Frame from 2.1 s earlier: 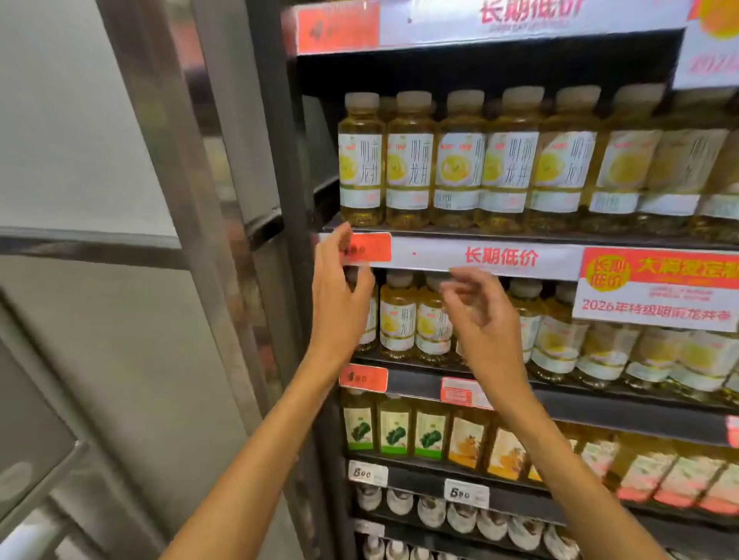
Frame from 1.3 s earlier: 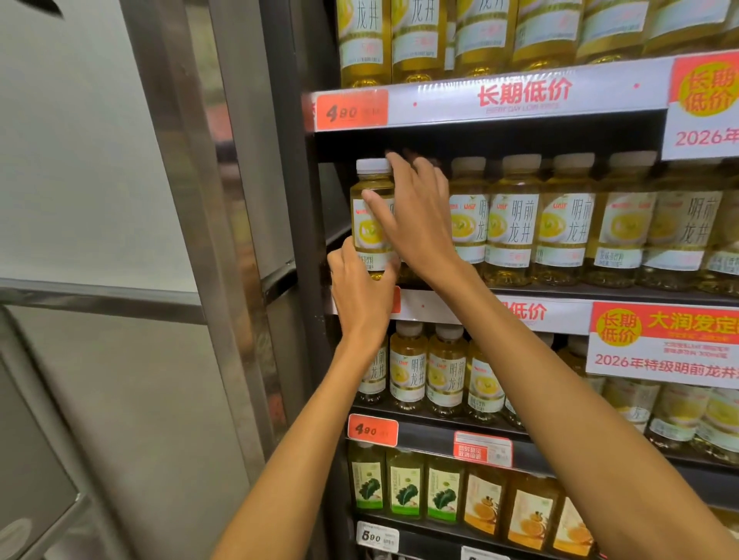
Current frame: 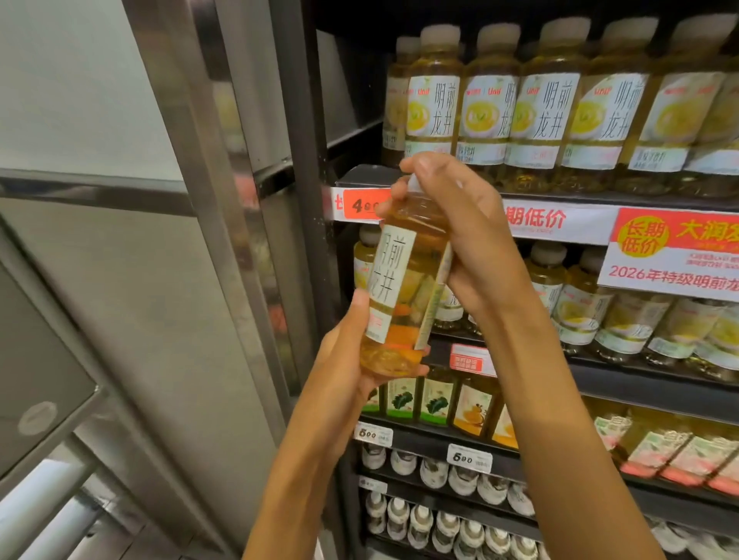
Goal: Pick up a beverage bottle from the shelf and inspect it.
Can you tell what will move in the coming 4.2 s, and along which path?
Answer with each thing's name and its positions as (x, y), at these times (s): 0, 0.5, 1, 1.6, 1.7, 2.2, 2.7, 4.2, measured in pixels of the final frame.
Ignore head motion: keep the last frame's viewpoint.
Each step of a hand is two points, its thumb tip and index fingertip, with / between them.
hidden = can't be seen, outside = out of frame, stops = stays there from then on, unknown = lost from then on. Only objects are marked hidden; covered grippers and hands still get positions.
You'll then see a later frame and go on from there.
yellow tea bottle with white cap: (405, 283) (418, 278) (412, 285) (412, 292) (420, 296) (428, 299) (425, 279) (446, 270)
left hand: (368, 294)/(412, 289) (370, 287)/(417, 285) (376, 287)/(437, 301) (379, 288)/(468, 325) (385, 291)/(479, 328) (421, 297)/(487, 318) (422, 319)/(430, 295) (444, 324)/(459, 307)
right hand: (416, 168)/(396, 169) (419, 153)/(400, 171) (409, 164)/(390, 174) (404, 175)/(383, 193) (407, 180)/(389, 207) (410, 198)/(391, 219) (430, 167)/(393, 187) (470, 155)/(417, 174)

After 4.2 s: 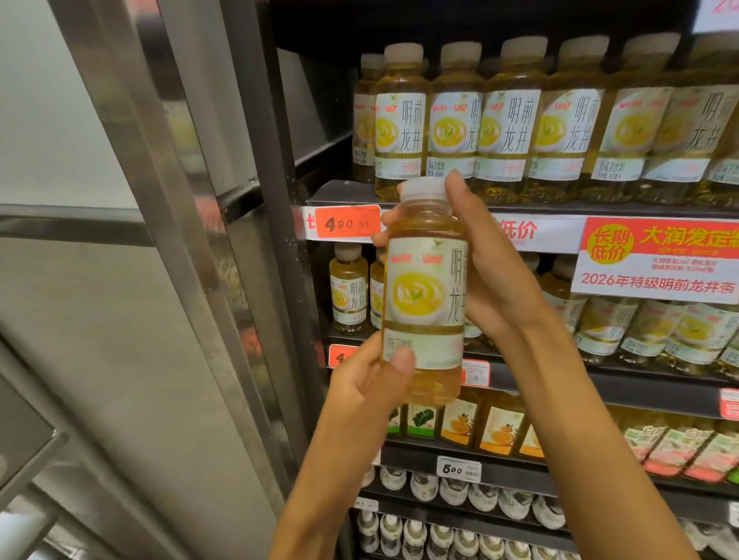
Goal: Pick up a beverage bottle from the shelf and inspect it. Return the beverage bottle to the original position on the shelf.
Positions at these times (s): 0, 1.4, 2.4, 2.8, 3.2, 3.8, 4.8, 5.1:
yellow tea bottle with white cap: (424, 293) (423, 308) (418, 327) (412, 339) (414, 300) (379, 151) (356, 127) (348, 129)
left hand: (425, 350)/(439, 328) (414, 346)/(435, 327) (382, 334)/(450, 337) (377, 334)/(467, 359) (376, 320)/(410, 304) (394, 208)/(361, 161) (366, 162)/(325, 128) (356, 155)/(318, 125)
right hand: (441, 174)/(388, 193) (417, 205)/(398, 199) (407, 206)/(380, 221) (396, 241)/(372, 266) (420, 193)/(399, 180) (403, 74)/(391, 47) (358, 51)/(358, 24) (359, 59)/(361, 49)

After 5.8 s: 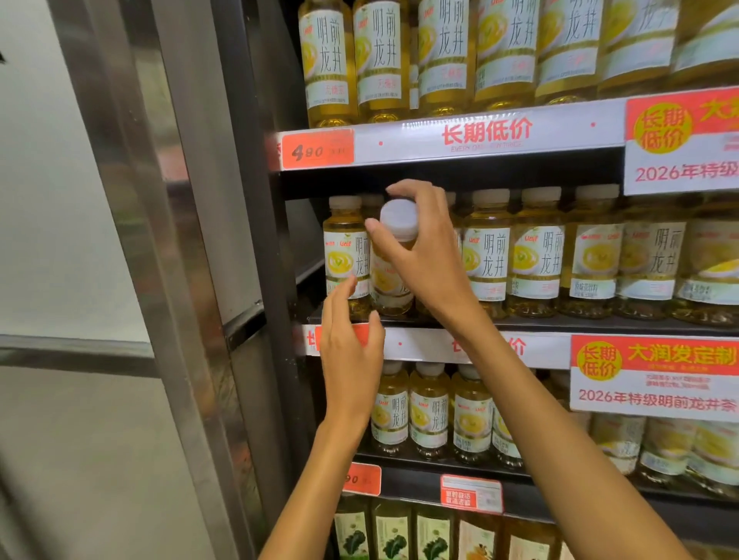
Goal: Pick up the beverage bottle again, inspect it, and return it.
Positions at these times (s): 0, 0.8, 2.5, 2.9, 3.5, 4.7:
yellow tea bottle with white cap: (394, 259) (436, 394) (485, 454) (494, 449) (483, 427) (505, 403)
left hand: (375, 312)/(355, 273) (452, 432)/(450, 385) (454, 428)/(513, 449) (474, 431)/(561, 450) (528, 509)/(549, 471) (514, 475)/(481, 395)
right hand: (368, 223)/(388, 192) (419, 273)/(389, 276) (470, 323)/(434, 322) (455, 337)/(428, 359) (457, 306)/(433, 308) (516, 321)/(468, 297)

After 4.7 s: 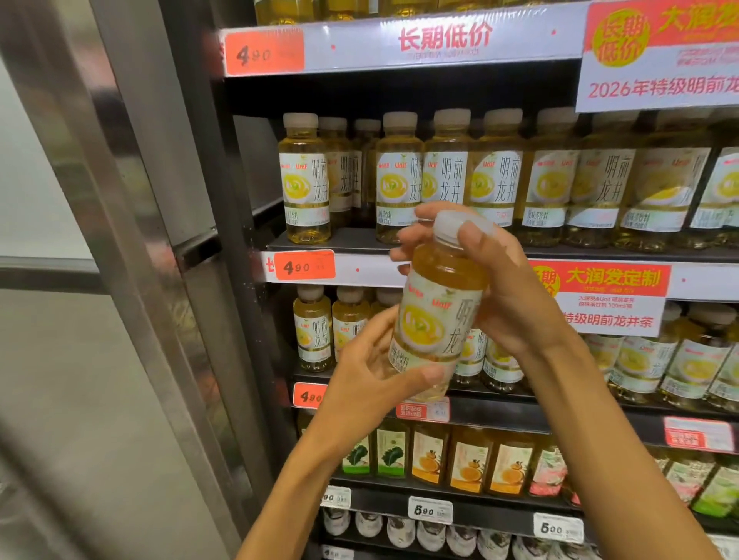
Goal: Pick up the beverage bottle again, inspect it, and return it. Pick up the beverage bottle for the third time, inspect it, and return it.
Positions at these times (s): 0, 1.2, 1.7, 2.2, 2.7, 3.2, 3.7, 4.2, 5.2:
yellow tea bottle with white cap: (436, 307) (428, 266) (391, 214) (370, 185) (351, 183) stops
yellow tea bottle with white cap: (398, 177) (398, 177) (398, 177) (398, 177) (398, 177) (394, 173) (390, 169) (392, 165) (424, 299)
left hand: (444, 373)/(426, 311) (388, 274)/(431, 273) (410, 262)/(411, 241) (382, 240)/(352, 196) (360, 229)/(333, 191) (362, 229)/(327, 187) (373, 229)/(343, 189) (410, 240)/(370, 192) (388, 287)/(457, 303)
right hand: (445, 223)/(410, 209) (427, 161)/(404, 164) (400, 136)/(384, 109) (349, 141)/(366, 105) (352, 148)/(356, 102) (352, 140)/(369, 110) (377, 139)/(387, 112) (381, 151)/(384, 108) (433, 187)/(398, 189)

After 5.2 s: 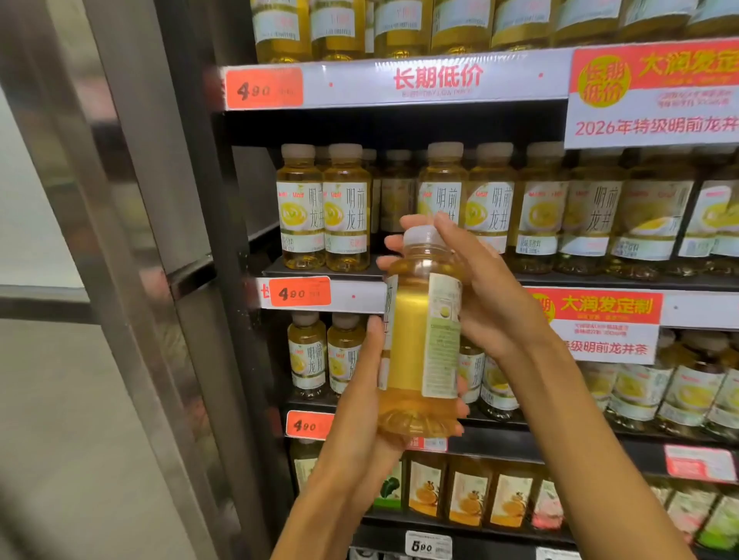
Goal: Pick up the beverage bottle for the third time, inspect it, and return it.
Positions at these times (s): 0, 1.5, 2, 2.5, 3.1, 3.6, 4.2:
yellow tea bottle with white cap: (421, 333) (430, 362) (429, 362) (425, 336) (436, 345) (416, 328) (411, 331)
left hand: (385, 318)/(453, 333) (396, 350)/(494, 386) (438, 352)/(467, 366) (457, 404)/(433, 356) (440, 421)/(417, 355) (369, 343)/(412, 342) (405, 356)/(439, 343)
right hand: (429, 220)/(394, 221) (407, 263)/(383, 272) (399, 267)/(384, 277) (430, 246)/(402, 249) (452, 282)/(411, 253) (441, 235)/(402, 238) (430, 232)/(393, 232)

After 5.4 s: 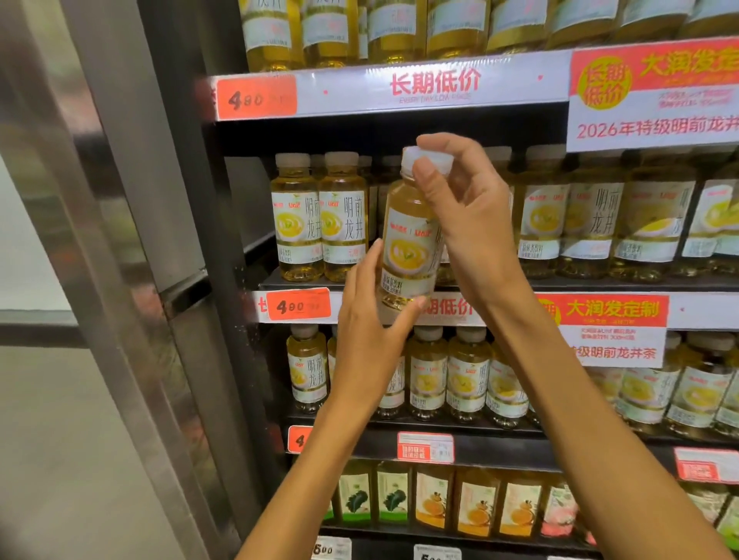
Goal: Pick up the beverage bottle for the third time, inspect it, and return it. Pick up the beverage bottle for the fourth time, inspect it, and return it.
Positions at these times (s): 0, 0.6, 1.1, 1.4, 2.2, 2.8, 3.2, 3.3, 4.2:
yellow tea bottle with white cap: (412, 237) (394, 224) (390, 216) stops
yellow tea bottle with white cap: (440, 214) (440, 214) (440, 214) (440, 214) (475, 235) (444, 357) (439, 386) (438, 384) (507, 384)
left hand: (425, 296)/(382, 239) (411, 272)/(365, 232) (405, 264)/(372, 245) (400, 269)/(378, 246) (486, 315)/(437, 249) (446, 389)/(445, 363) (391, 390)/(438, 387) (404, 392)/(430, 375) (478, 386)/(540, 414)
right hand: (418, 169)/(417, 150) (400, 186)/(410, 143) (392, 177)/(420, 148) (418, 166)/(448, 175) (486, 176)/(498, 140) (466, 246)/(424, 261) (457, 274)/(420, 272) (453, 283)/(425, 273) (501, 273)/(472, 279)

